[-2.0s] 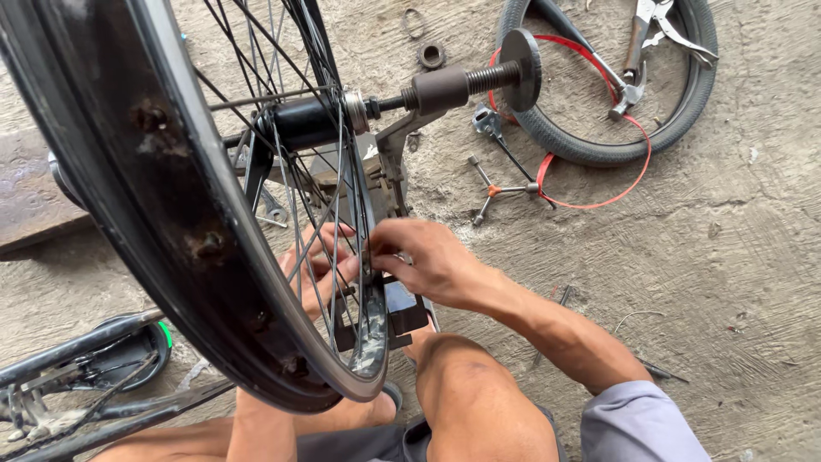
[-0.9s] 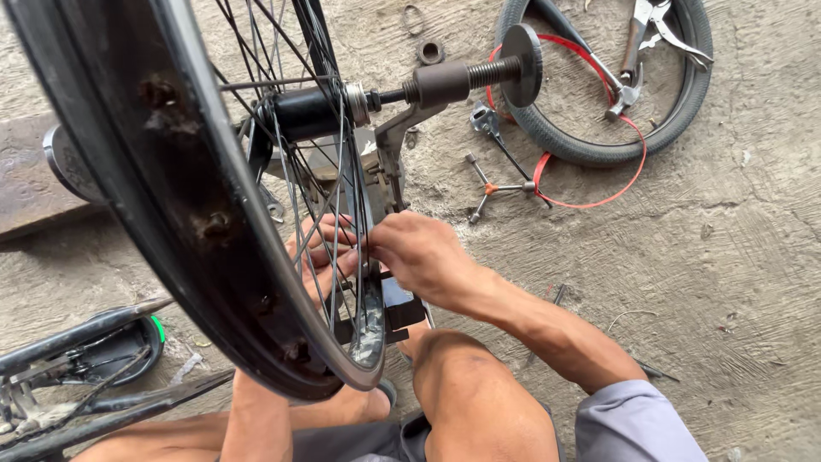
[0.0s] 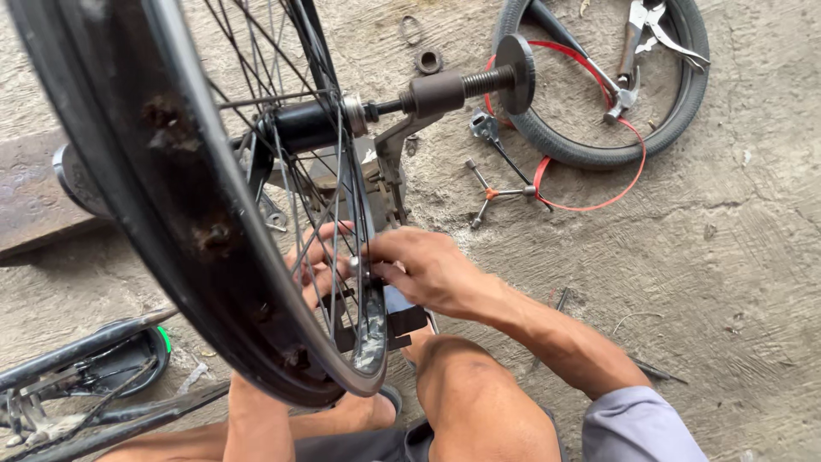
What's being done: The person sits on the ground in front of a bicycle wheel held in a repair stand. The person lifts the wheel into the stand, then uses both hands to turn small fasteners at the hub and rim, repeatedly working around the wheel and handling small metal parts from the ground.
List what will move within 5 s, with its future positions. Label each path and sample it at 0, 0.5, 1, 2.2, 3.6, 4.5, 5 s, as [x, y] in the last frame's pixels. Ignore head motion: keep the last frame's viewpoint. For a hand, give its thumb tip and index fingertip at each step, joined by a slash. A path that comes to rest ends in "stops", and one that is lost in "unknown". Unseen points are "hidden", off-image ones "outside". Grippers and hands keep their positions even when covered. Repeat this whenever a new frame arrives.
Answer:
left hand: [347, 266]/[343, 235] [356, 267]/[345, 231] [369, 270]/[350, 244] [365, 263]/[357, 255] [361, 267]/[350, 251] [360, 270]/[347, 252] [367, 248]/[339, 268]
right hand: [377, 274]/[369, 259] [377, 270]/[367, 257] [377, 263]/[368, 251] [380, 280]/[370, 263] [376, 270]/[366, 261] [382, 277]/[368, 276] [382, 269]/[371, 251]

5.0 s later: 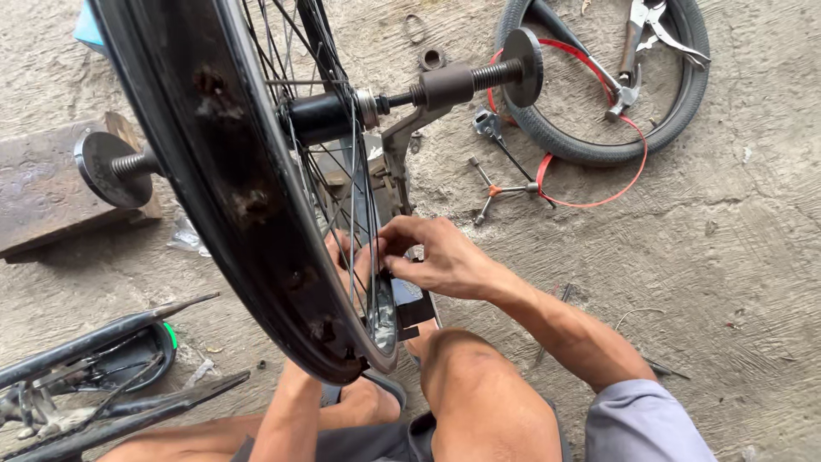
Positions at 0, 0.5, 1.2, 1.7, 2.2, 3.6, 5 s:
round silver spoke wrench: [378, 262] [372, 266] [412, 226] [371, 258] stops
left hand: [378, 240]/[351, 260] [358, 226]/[358, 230] [362, 244]/[366, 249] [354, 244]/[361, 236] [365, 263]/[352, 263] [369, 260]/[350, 254] [369, 262]/[357, 261]
right hand: [392, 260]/[382, 243] [386, 269]/[379, 250] [423, 234]/[414, 213] [386, 268]/[377, 244] [388, 270]/[376, 244] [390, 261]/[382, 246] [383, 277]/[367, 244]

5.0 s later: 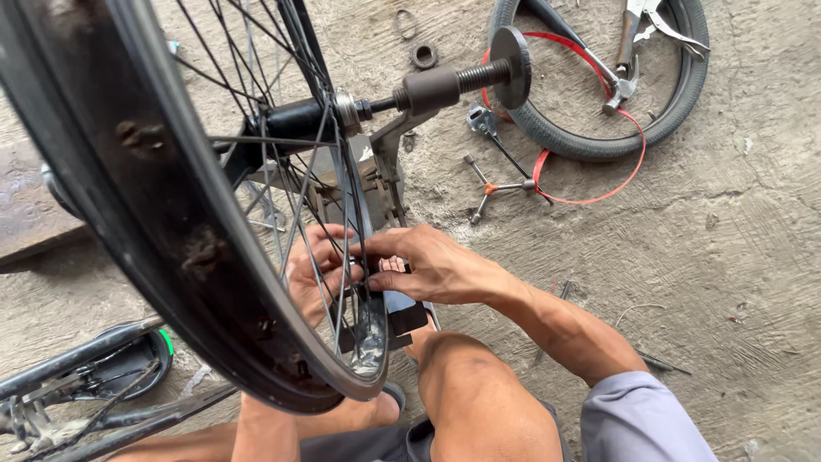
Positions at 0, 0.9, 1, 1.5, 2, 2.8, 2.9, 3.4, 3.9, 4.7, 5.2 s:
round silver spoke wrench: [355, 266] [357, 265] [357, 264] [355, 267] [355, 267] [356, 266] [356, 265] [354, 265] [358, 262] [363, 260] [399, 223]
left hand: [358, 271]/[347, 270] [357, 275]/[337, 273] [355, 273]/[337, 277] [348, 274]/[336, 275] [355, 262]/[354, 240] [361, 265]/[357, 255] [359, 262]/[353, 262] [358, 271]/[343, 261] [364, 277]/[356, 240] [345, 260]/[335, 263] [349, 231]/[351, 234]
right hand: [371, 288]/[354, 253] [373, 277]/[361, 265] [378, 278]/[368, 261] [378, 272]/[376, 258] [381, 286]/[359, 266] [377, 283]/[361, 262] [376, 279]/[371, 262] [372, 257]/[349, 251] [390, 269]/[378, 259] [373, 267]/[354, 247] [409, 232]/[397, 216]

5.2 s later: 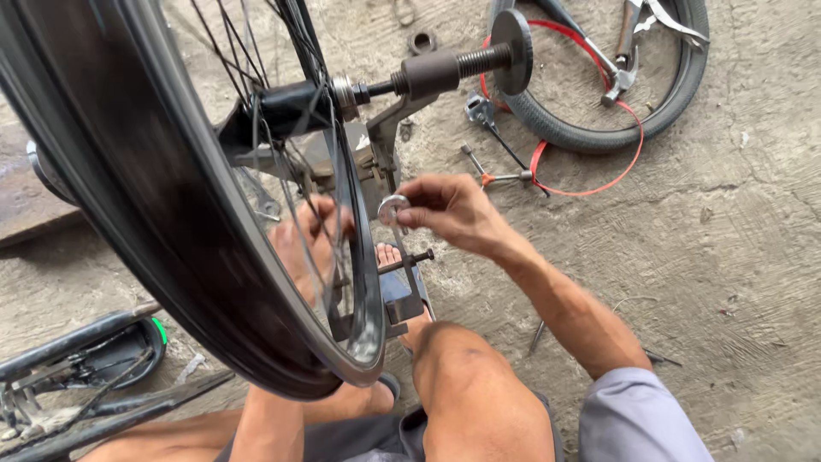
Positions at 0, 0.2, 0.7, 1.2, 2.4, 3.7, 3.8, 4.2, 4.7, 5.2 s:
round silver spoke wrench: [394, 210] [381, 239] [355, 252] stops
left hand: [343, 218]/[345, 222] [354, 231]/[353, 237] [353, 251]/[352, 239] [355, 254]/[342, 239] [354, 257]/[340, 233] [340, 250]/[341, 244] [348, 260]/[342, 233] [343, 254]/[343, 246] [340, 252]/[342, 226] [349, 258]/[344, 239]
right hand: [404, 220]/[392, 203] [395, 248]/[383, 225] [369, 260]/[360, 240] [370, 255]/[364, 241] [371, 264]/[367, 244] [371, 253]/[359, 241] [375, 262]/[365, 243] [377, 254]/[367, 238] [377, 260]/[368, 239] [374, 260]/[367, 241]

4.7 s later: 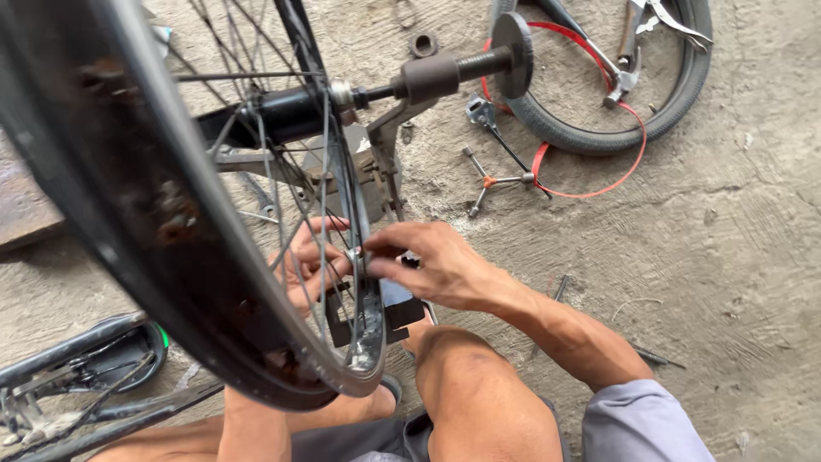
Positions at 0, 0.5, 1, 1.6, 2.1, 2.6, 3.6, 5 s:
left hand: [342, 258]/[345, 232] [351, 263]/[346, 245] [349, 260]/[344, 252] [352, 256]/[344, 254] [348, 256]/[344, 236] [347, 266]/[335, 213] [346, 267]/[333, 224] [343, 262]/[348, 249]
right hand: [379, 266]/[370, 245] [377, 267]/[369, 247] [373, 270]/[363, 246] [373, 267]/[369, 249] [371, 254]/[368, 244] [367, 257]/[363, 245] [376, 255]/[366, 246] [362, 272]/[359, 259]

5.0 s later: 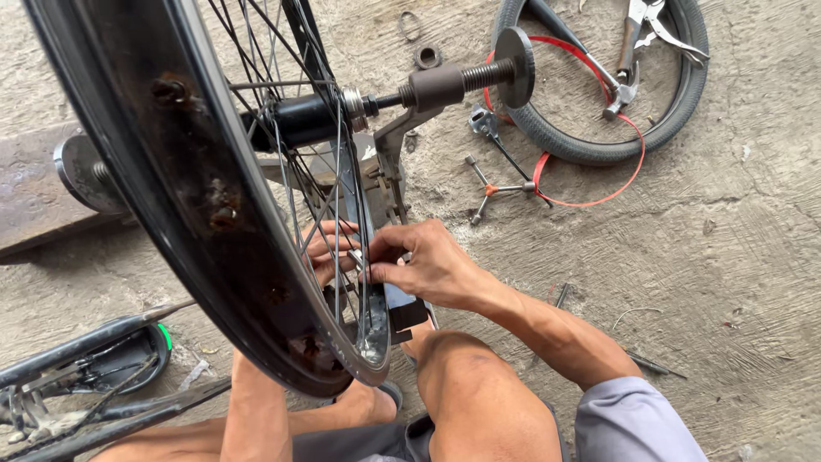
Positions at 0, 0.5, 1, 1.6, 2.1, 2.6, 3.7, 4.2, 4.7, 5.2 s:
round silver spoke wrench: [359, 262] [381, 237] [401, 238] [364, 262] [362, 264] [361, 263] [358, 258] [361, 264] [361, 261] [363, 270]
left hand: [350, 265]/[355, 253] [348, 235]/[343, 221] [348, 257]/[348, 256] [348, 257]/[351, 242] [351, 263]/[345, 254] [364, 263]/[351, 247] [357, 265]/[340, 260] [353, 264]/[344, 263] [364, 266]/[345, 265] [360, 269]/[332, 265]
right hand: [369, 274]/[367, 262] [394, 242]/[391, 231] [415, 249]/[412, 231] [377, 268]/[362, 250] [377, 270]/[360, 253] [378, 275]/[368, 255] [373, 263]/[366, 249] [375, 265]/[364, 251] [375, 264]/[366, 253] [377, 277]/[361, 256]

